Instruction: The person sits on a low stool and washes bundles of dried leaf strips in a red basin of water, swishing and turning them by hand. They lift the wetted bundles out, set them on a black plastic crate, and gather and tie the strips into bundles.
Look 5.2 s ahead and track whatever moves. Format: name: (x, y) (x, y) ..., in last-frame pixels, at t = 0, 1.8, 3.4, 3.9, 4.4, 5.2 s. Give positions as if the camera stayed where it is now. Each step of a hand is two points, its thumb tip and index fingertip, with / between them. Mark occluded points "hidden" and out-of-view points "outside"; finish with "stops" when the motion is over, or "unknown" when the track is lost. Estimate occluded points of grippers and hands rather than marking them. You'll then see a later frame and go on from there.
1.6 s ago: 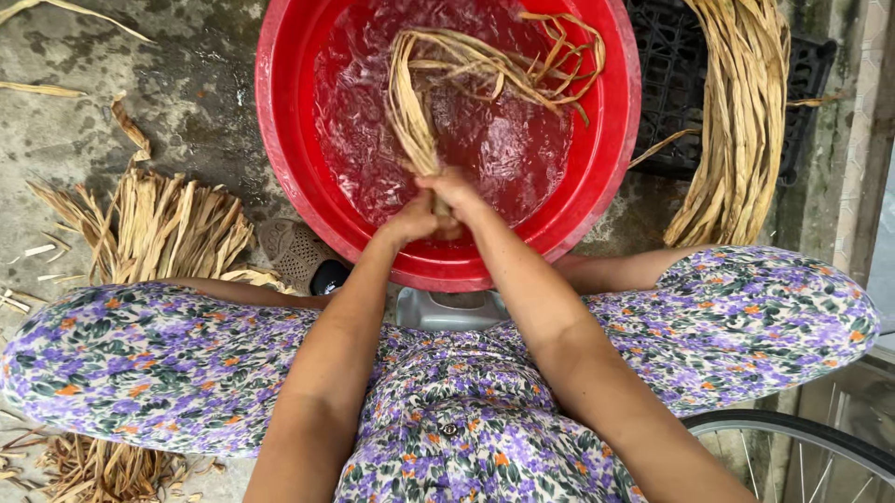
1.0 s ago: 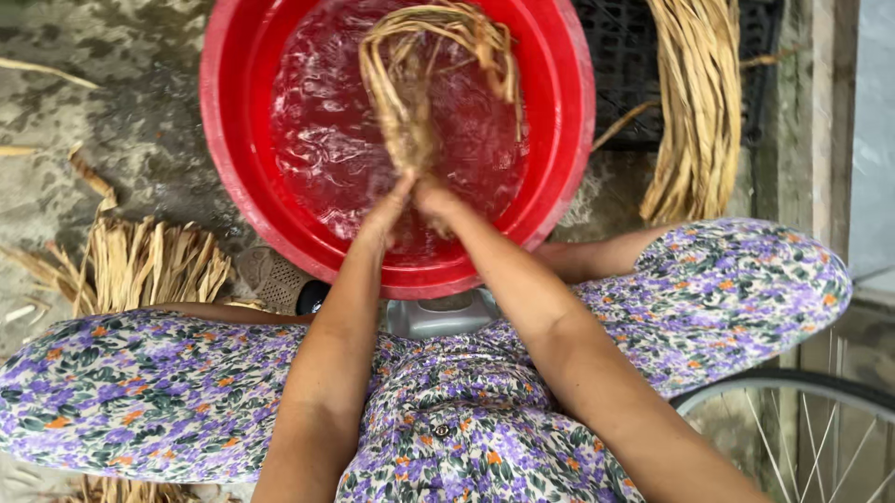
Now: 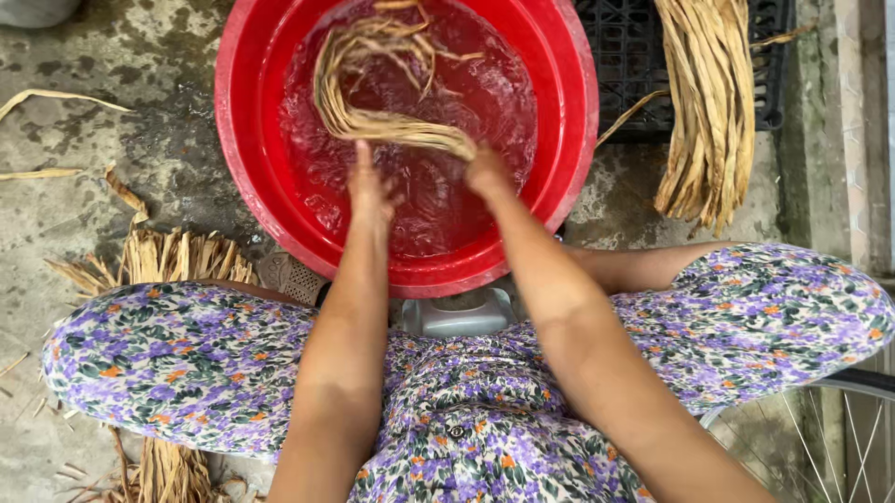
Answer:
small bunch of leaf strips: (350, 120) (728, 78) hidden hidden hidden hidden
thick tied bundle of brown leaf strips: (175, 272) (175, 272) (175, 272) (175, 272) (175, 272) (112, 426)
left hand: (358, 122)/(370, 143) outside outside unknown
right hand: (455, 158)/(463, 141) (719, 152)/(736, 140) (707, 126)/(784, 68) (665, 53)/(654, 1) (685, 5)/outside outside

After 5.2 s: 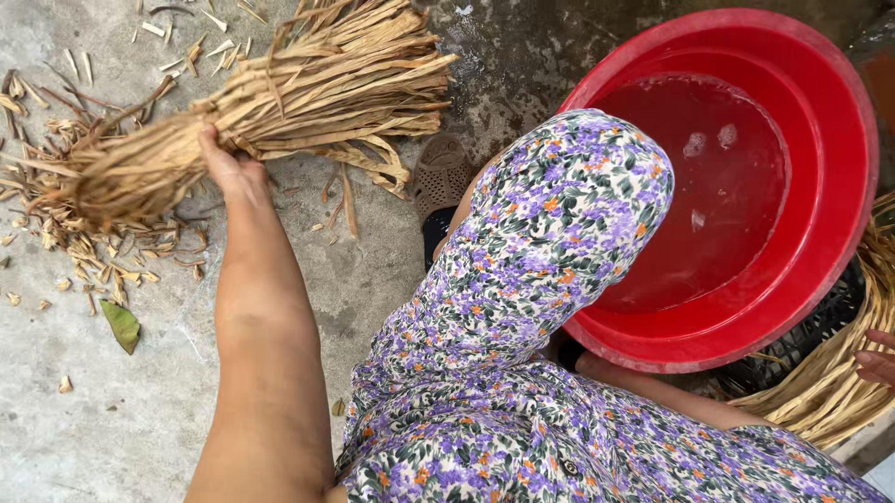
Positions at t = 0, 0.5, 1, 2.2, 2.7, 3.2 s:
thick tied bundle of brown leaf strips: (252, 112) hidden hidden outside outside outside
right hand: (833, 337)/(864, 322) (827, 276)/(846, 247) (800, 235)/(814, 200) outside outside outside

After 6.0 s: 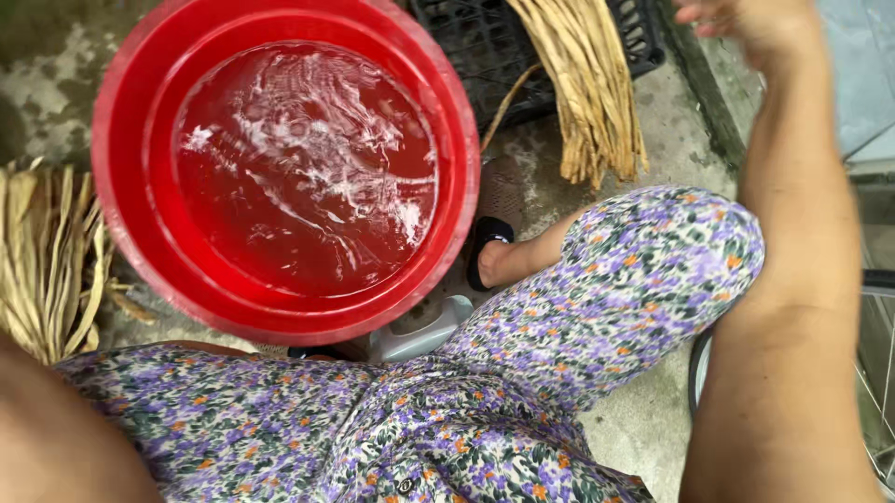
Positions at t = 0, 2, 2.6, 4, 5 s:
single long leaf strip: (508, 101) (533, 87) (588, 49) (597, 69) (593, 78)
left hand: (99, 70)/(68, 24) (486, 148)/(479, 146) (541, 124)/(533, 125) (441, 149)/(447, 137) (530, 93)/(565, 57)

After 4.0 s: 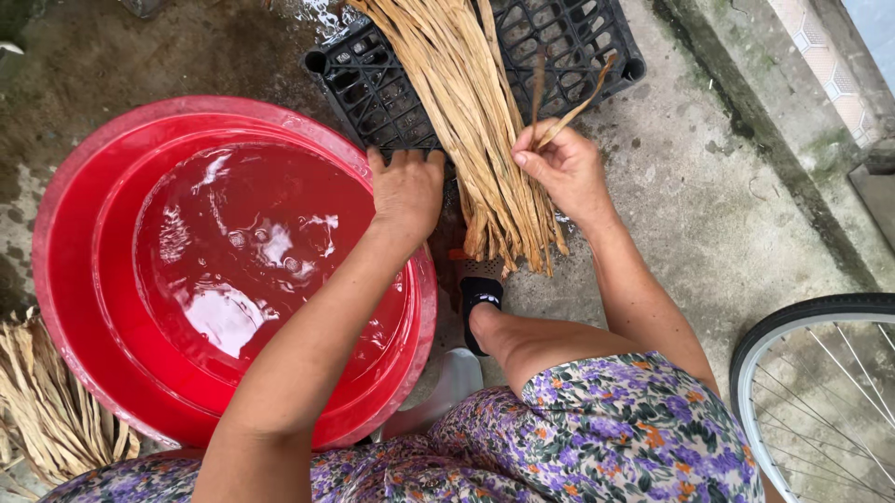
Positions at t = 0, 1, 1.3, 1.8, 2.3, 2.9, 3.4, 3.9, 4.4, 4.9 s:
long golden bundle of leaf strips: (454, 91) (454, 91) (477, 71) (474, 68) (469, 65) (464, 70) (458, 54) (460, 53) (469, 79) (470, 83)
single long leaf strip: (548, 133) (544, 144) (551, 146) (550, 153) (546, 140) (542, 159) (544, 140) (541, 133) (523, 148) (534, 155)
left hand: (420, 182)/(425, 166) (495, 124)/(528, 76) (515, 171)/(559, 131) (527, 177)/(544, 147) (530, 162)/(524, 147) (532, 168)/(531, 149) (536, 161)/(536, 146) (541, 157)/(542, 142) (521, 162)/(520, 146) (524, 155)/(516, 144)
right hand: (518, 155)/(519, 144) (542, 147)/(532, 146) (548, 154)/(543, 149) (542, 162)/(537, 161) (544, 174)/(539, 155) (551, 169)/(556, 184) (557, 126)/(571, 125) (547, 126)/(554, 123) (531, 150)/(537, 164) (540, 171)/(565, 185)

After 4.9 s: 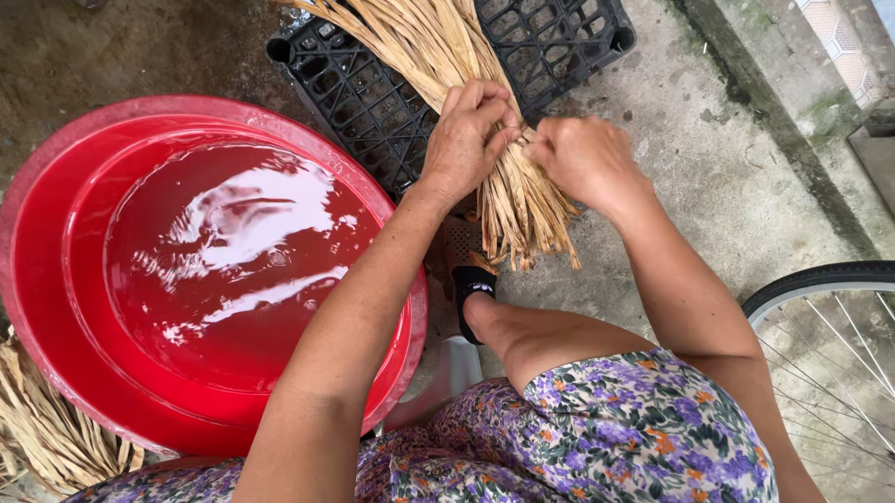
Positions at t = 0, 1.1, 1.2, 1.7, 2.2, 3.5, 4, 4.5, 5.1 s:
long golden bundle of leaf strips: (450, 63) (458, 68) (456, 68) (462, 72) (475, 74) hidden outside outside outside
thick tied bundle of brown leaf strips: (42, 426) (42, 426) (42, 426) (42, 426) (42, 426) (42, 426) (42, 426) (42, 426) (166, 431)
single long leaf strip: (523, 136) (500, 133) (499, 132) (498, 130) (516, 125) hidden outside outside outside
left hand: (512, 135)/(504, 124) (491, 141)/(484, 138) (491, 140)/(485, 137) (490, 139)/(479, 131) (495, 181)/(491, 148) (359, 272)/(358, 259) (362, 310)/(357, 293) outside (179, 424)/(156, 431)
right hand: (530, 150)/(556, 164) (507, 148)/(504, 121) (508, 144)/(504, 120) (506, 135)/(513, 130) (550, 154)/(589, 86) unknown

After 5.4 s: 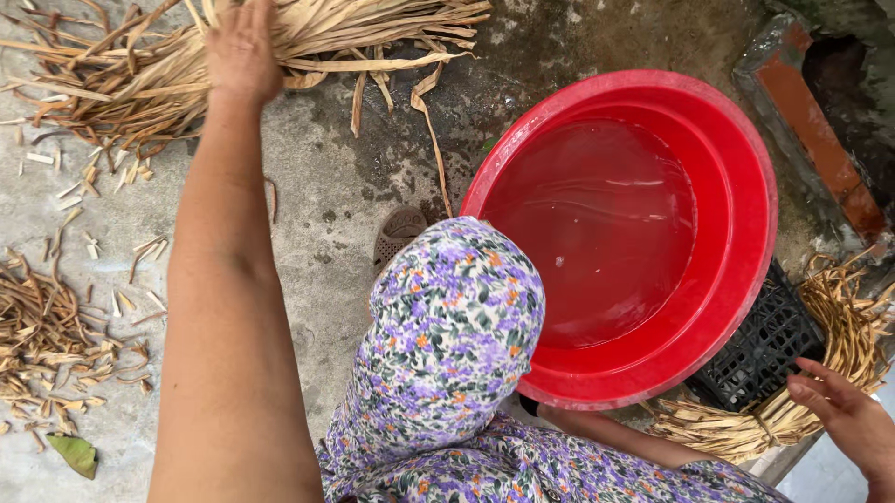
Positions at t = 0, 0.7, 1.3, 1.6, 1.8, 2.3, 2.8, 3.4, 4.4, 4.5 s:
thick tied bundle of brown leaf strips: (245, 49) (251, 72) outside outside (681, 98) (681, 147) (613, 117) (649, 132) (589, 124) (586, 124)
left hand: (262, 58)/outside (267, 100)/(218, 27) outside outside (745, 68)/(758, 44) (753, 175)/(749, 116) (728, 151)/(748, 40) (682, 224)/(765, 70) (749, 74)/(730, 63) (753, 77)/(728, 64)
right hand: (790, 383)/(795, 360) (787, 374)/(794, 350) (801, 225)/(813, 193) (834, 194)/outside (702, 212)/(886, 130) (708, 171)/(759, 132) (676, 176)/(737, 137) (727, 186)/(732, 173) outside outside

